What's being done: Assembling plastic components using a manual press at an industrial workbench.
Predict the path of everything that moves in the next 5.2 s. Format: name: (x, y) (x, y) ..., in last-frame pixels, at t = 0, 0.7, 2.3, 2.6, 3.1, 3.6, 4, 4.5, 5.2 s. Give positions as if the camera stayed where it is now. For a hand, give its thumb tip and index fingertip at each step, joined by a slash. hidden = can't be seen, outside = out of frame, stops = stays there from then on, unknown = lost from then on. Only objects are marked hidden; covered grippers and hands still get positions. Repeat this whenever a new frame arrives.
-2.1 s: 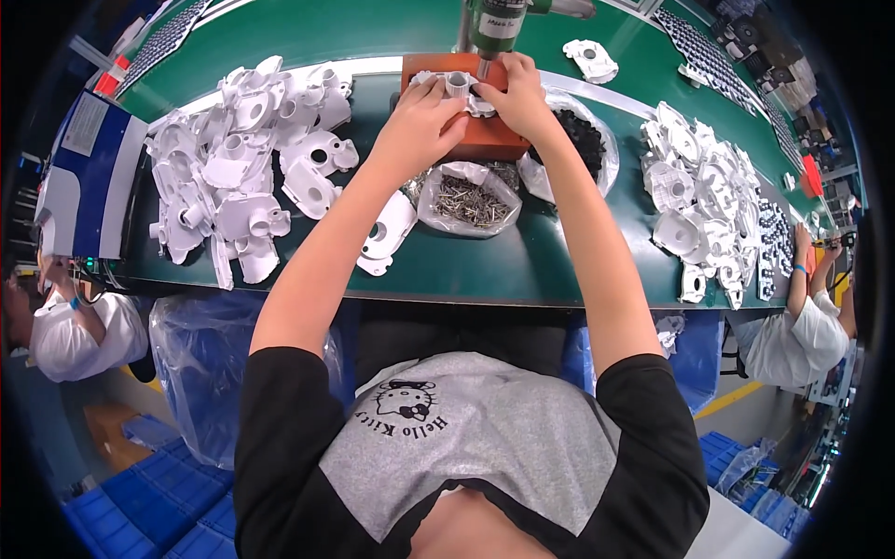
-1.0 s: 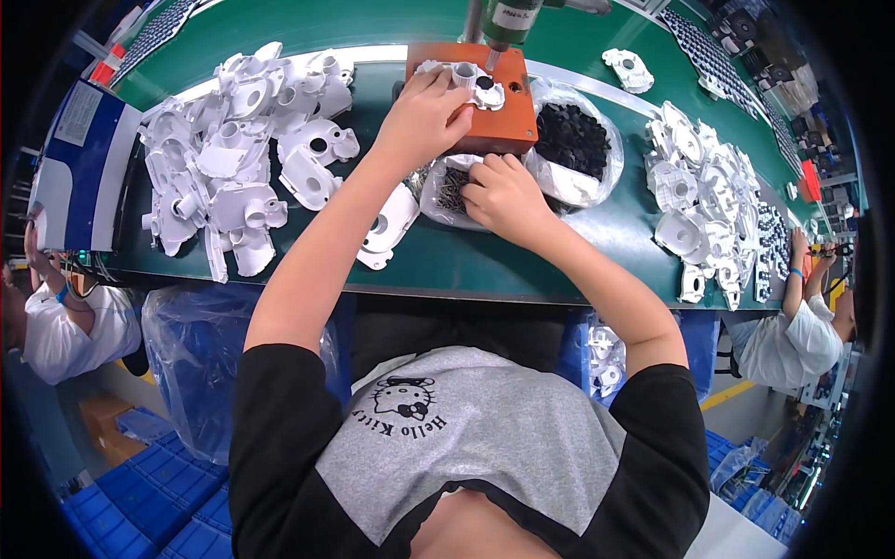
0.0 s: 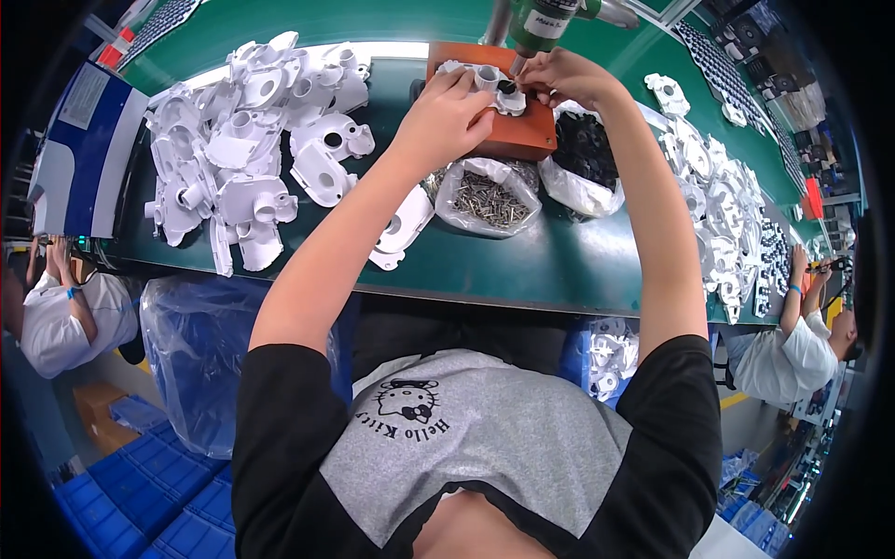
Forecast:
white plastic housing assembly: (488, 87) (454, 79) (450, 66) (417, 15) outside outside hidden hidden hidden
white plastic cover with tube: (404, 226) (404, 226) (404, 226) (404, 226) (404, 226) (415, 270) (417, 262) (481, 314) (517, 192)
white plastic housing base: (685, 247) (685, 247) (685, 247) (685, 247) (672, 242) (695, 259) (593, 252) (520, 256) (532, 224)
left hand: (487, 113)/(486, 99) (479, 115)/(477, 99) (435, 72)/(430, 35) (400, 31)/(381, 3) (384, 180)/(352, 164) (430, 257)/(406, 214) (436, 300)/(442, 254) (444, 267)/(446, 255) (479, 223)/(471, 218)
right hand: (513, 78)/(519, 84) outside (650, 152)/(646, 137) (668, 285)/(670, 273) (655, 232)/(691, 227) (684, 269)/(706, 252) (603, 262)/(609, 216) (546, 256)/(506, 222) (542, 227)/(537, 184)

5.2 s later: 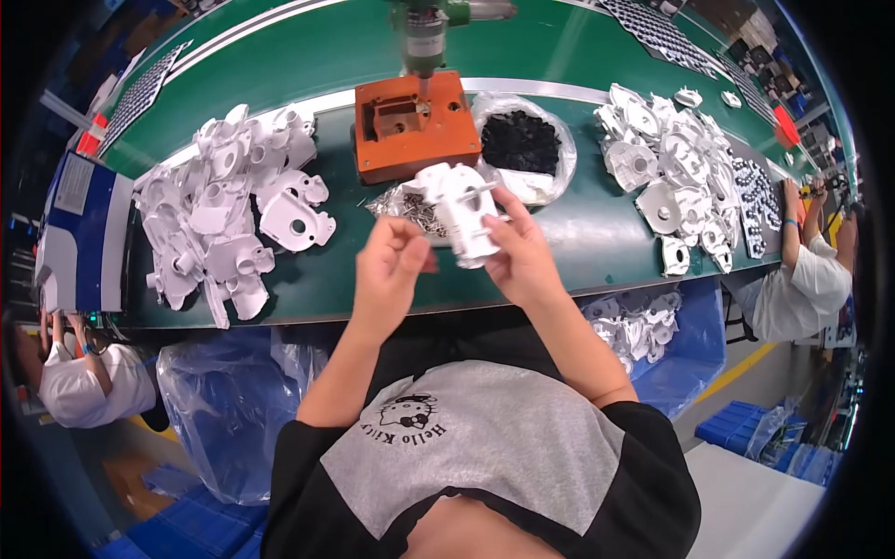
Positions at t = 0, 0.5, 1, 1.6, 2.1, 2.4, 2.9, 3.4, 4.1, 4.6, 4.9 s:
white plastic cover with tube: (447, 198) (418, 113) (413, 105) (406, 109) (389, 112) (393, 113) (391, 112) (386, 114) (376, 112) (374, 100) (370, 89)
white plastic housing base: (470, 224) (430, 120) (423, 116) hidden hidden hidden hidden hidden hidden hidden hidden
small black plastic insert: hidden hidden (530, 162) (443, 96) (429, 107) (437, 106) stops
left hand: (418, 234)/(413, 231) (406, 133)/(406, 125) (405, 131)/(401, 123) (423, 143)/(411, 128) (418, 140)/(405, 129) (417, 139)/(405, 128) (419, 139)/(404, 127) (420, 141)/(408, 125) (418, 139)/(404, 128) (416, 146)/(406, 127) (428, 141)/(416, 131)
right hand: (480, 224)/(473, 188) (530, 154)/(527, 145) (536, 168)/(527, 157) (442, 95)/(440, 80) (436, 110)/(446, 95) (432, 223)/(428, 216) (428, 220)/(421, 213) (443, 187)/(446, 179) (436, 99)/(440, 96) (447, 143)/(442, 113) outside

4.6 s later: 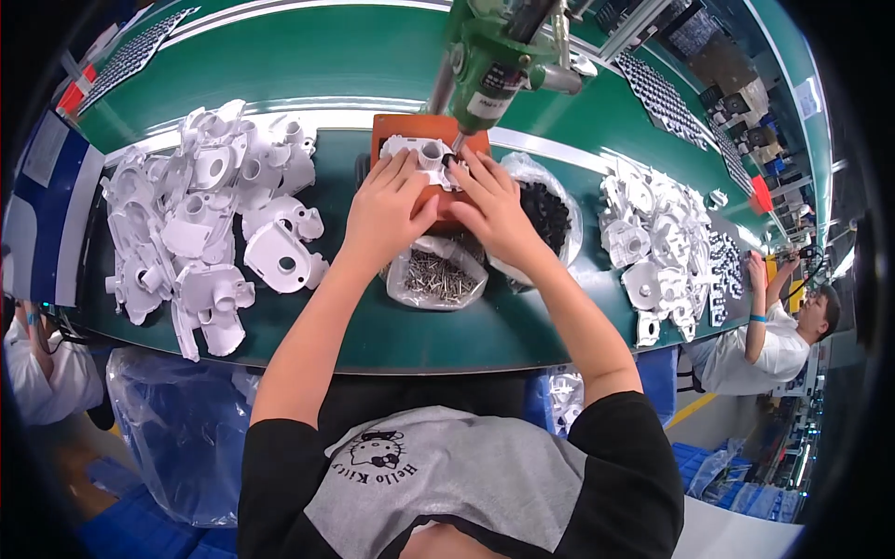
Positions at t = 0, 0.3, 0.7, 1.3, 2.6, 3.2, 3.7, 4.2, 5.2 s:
manual press lever: (562, 35) (562, 35) (562, 35) (700, 81) (568, 23) stops
white plastic cover with tube: (427, 158) (424, 145) (467, 142) (517, 139) (400, 84) stops
white plastic cover with tube: (282, 257) (282, 257) (282, 257) (282, 257) (282, 257) (303, 237) (343, 77) (485, 228) (466, 144)
white plastic housing base: hidden hidden hidden hidden (624, 236) (639, 244) (560, 269) (494, 242) (465, 153)
left hand: (431, 195)/(424, 172) (444, 193)/(434, 179) (442, 194)/(434, 179) (468, 193)/(466, 174) (368, 76)/(348, 48) (291, 252)/(292, 230) (335, 71)/(323, 76) (468, 260)/(460, 237) (439, 168)/(436, 159)
right hand: (463, 198)/(464, 164) (572, 59)/(554, 21) (622, 34)/(601, 21) (758, 54)/(756, 51) (614, 245)/(648, 234) (628, 244)/(663, 238) (545, 299)/(574, 239) (472, 279)/(518, 208) (535, 202)/(539, 197)

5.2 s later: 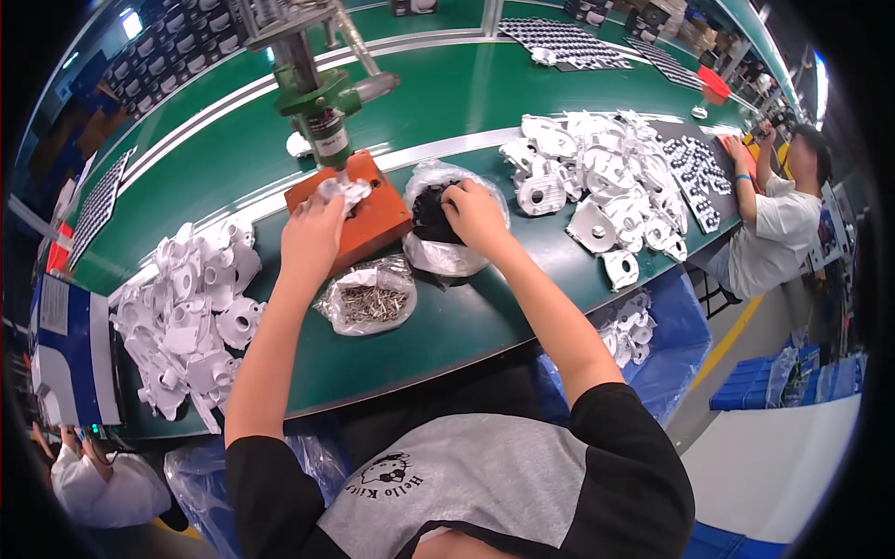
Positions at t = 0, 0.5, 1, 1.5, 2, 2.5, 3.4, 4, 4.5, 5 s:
manual press lever: (355, 42) (355, 42) (355, 42) hidden hidden hidden outside (402, 151) (367, 56) (359, 47)
white plastic cover with tube: (340, 193) (328, 207) (312, 211) (306, 219) (302, 221) (295, 224) (303, 199) (284, 226) (307, 207) (243, 188)
white plastic housing base: (540, 194) (540, 194) (540, 194) (540, 194) (540, 194) (540, 194) (540, 194) hidden hidden (556, 219)
small black plastic insert: hidden (452, 192) (350, 191) (342, 199) (342, 199) (342, 199) (342, 199) (342, 199) (343, 186) hidden
left hand: (337, 220)/(331, 214) (337, 232)/(327, 229) (347, 228)/(332, 217) (345, 227)/(331, 210) (347, 227)/(334, 208) (347, 227)/(334, 215) (353, 239)/(341, 233) (340, 231)/(320, 217) (329, 211)/(313, 172) (272, 191)/(247, 174)
right hand: (444, 205)/(446, 199) (454, 191)/(452, 185) (359, 192)/(363, 182) (372, 243)/(365, 235) (373, 304)/(369, 296) (359, 182)/(363, 179) outside (519, 228)/(522, 238) (357, 9)/(346, 24) (526, 239)/(531, 216)

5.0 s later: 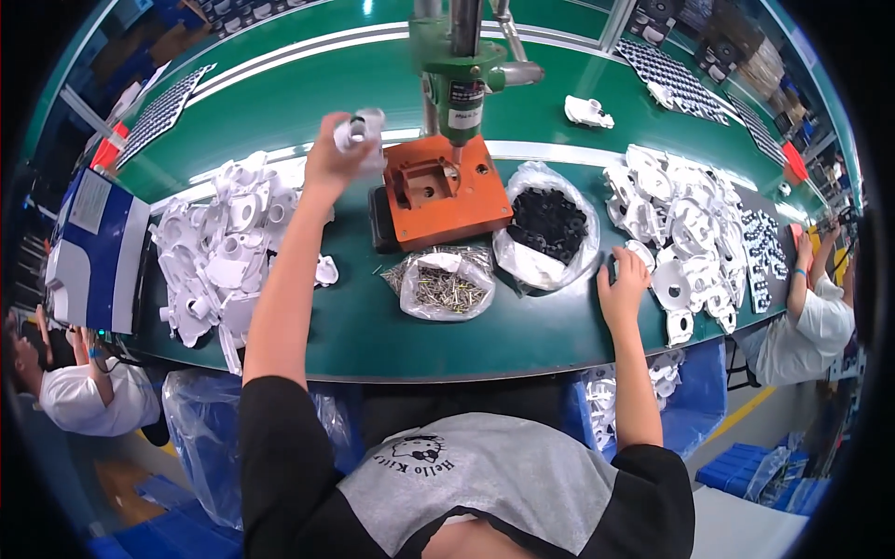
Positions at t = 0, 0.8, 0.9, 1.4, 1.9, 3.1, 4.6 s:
white plastic cover with tube: (361, 137) (308, 95) (308, 95) (308, 95) (308, 95) (308, 95) hidden
white plastic cover with tube: hidden (296, 189) (291, 189) (288, 209) (402, 328) (494, 337) (434, 172)
white plastic housing base: (636, 257) (632, 252) (626, 255) (619, 248) (449, 319) (497, 346) hidden
left hand: (364, 144)/(341, 120) (300, 196)/(295, 175) (297, 189)/(290, 169) (268, 156)/(285, 154) (421, 262)/(446, 273) (468, 358)/(476, 334) (441, 195)/(441, 178)
right hand: (601, 267)/(613, 246) (609, 262)/(624, 259) (610, 265)/(626, 258) (611, 265)/(632, 245) (466, 365)/(449, 319) (504, 288)/(466, 297) (544, 202)/(543, 202)

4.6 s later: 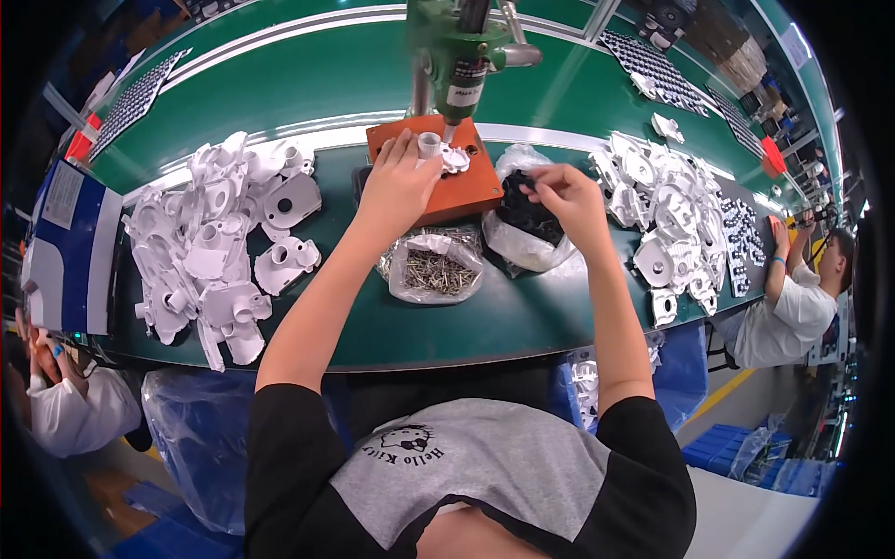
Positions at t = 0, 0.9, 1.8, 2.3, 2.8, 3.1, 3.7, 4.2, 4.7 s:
manual press lever: (512, 21) hidden hidden hidden hidden hidden (516, 13) (606, 89) (536, 16)
small black plastic insert: (524, 180) (447, 150) (441, 155) stops
left hand: (432, 176)/(433, 159) (436, 194)/(433, 166) stops
right hand: (537, 185)/(536, 185) (452, 146)/(456, 143) (438, 278)/(434, 269) (474, 159)/(478, 158) (461, 143)/(466, 145) (447, 150)/(455, 142) (535, 9)/(519, 6) (792, 218)/(755, 180) outside

